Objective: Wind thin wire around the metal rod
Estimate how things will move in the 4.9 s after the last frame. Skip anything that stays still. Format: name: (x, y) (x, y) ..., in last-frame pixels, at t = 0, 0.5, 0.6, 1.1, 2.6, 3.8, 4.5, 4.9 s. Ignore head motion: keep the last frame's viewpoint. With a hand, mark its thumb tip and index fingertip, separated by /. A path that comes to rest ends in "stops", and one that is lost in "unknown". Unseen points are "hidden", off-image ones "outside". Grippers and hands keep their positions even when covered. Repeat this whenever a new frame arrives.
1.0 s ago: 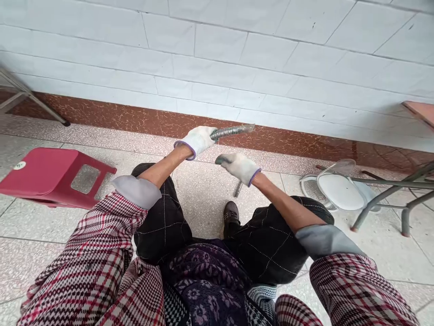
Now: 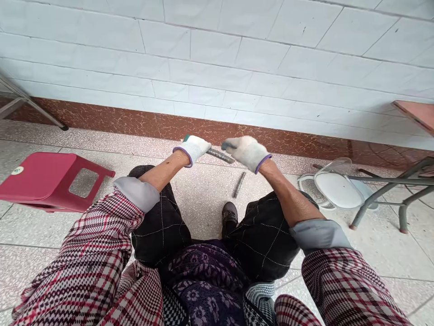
wire-wrapped metal rod: (218, 155) (230, 130) (227, 129) (233, 125) (227, 136) (221, 119) (235, 124) (237, 132)
metal rod with wire coil: (239, 185) (239, 185) (239, 185) (239, 185) (239, 185) (239, 185) (236, 189) (230, 191)
left hand: (202, 150)/(205, 151) (218, 152)/(220, 150) (215, 144)/(217, 143) (226, 152)/(230, 157) (206, 143)/(211, 141) (199, 124)/(207, 126) (216, 145)/(220, 147) (213, 152)/(218, 151)
right hand: (224, 149)/(222, 151) (230, 139)/(226, 139) (220, 139)/(226, 141) (234, 123)/(233, 136) (231, 144)/(229, 148) (231, 143)/(234, 141) (244, 137)/(245, 134) unknown

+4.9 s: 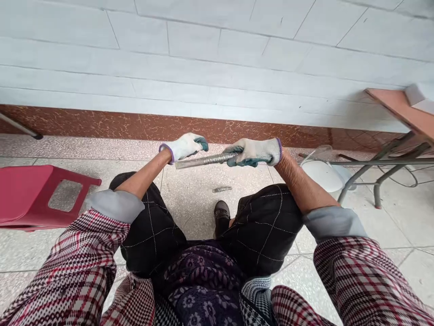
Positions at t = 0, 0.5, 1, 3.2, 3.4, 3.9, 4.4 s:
wire-wrapped metal rod: (224, 129) (227, 139) (213, 162) (221, 151) (224, 153) (215, 133) (222, 160)
metal rod with wire coil: (222, 189) (198, 210) (198, 207) hidden (198, 196) (195, 200) (200, 193)

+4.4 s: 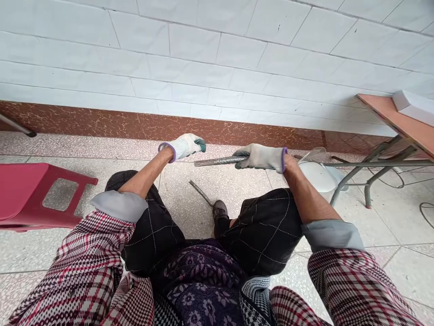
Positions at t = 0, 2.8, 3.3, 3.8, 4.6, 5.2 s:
wire-wrapped metal rod: (221, 161) hidden (215, 132) (207, 147) (213, 136) (217, 128)
metal rod with wire coil: (201, 193) (191, 177) (188, 175) (186, 184) (196, 179) (186, 188)
left hand: (203, 155)/(206, 156) (203, 155)/(207, 153) (213, 158)/(219, 155) (214, 162)/(213, 160) (211, 156)/(217, 156) (209, 154)/(214, 154)

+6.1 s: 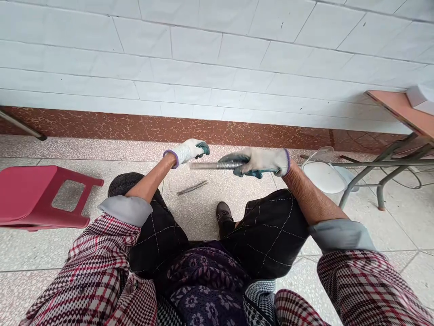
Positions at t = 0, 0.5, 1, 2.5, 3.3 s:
wire-wrapped metal rod: (223, 125) (219, 119) (225, 169) (212, 139) (223, 148)
metal rod with wire coil: (193, 187) (197, 182) (192, 197) (189, 197) (194, 194)
left hand: (205, 154)/(208, 155) (218, 165)/(220, 163) (212, 154)/(211, 154) (219, 169)/(218, 166) (213, 160)/(215, 159)

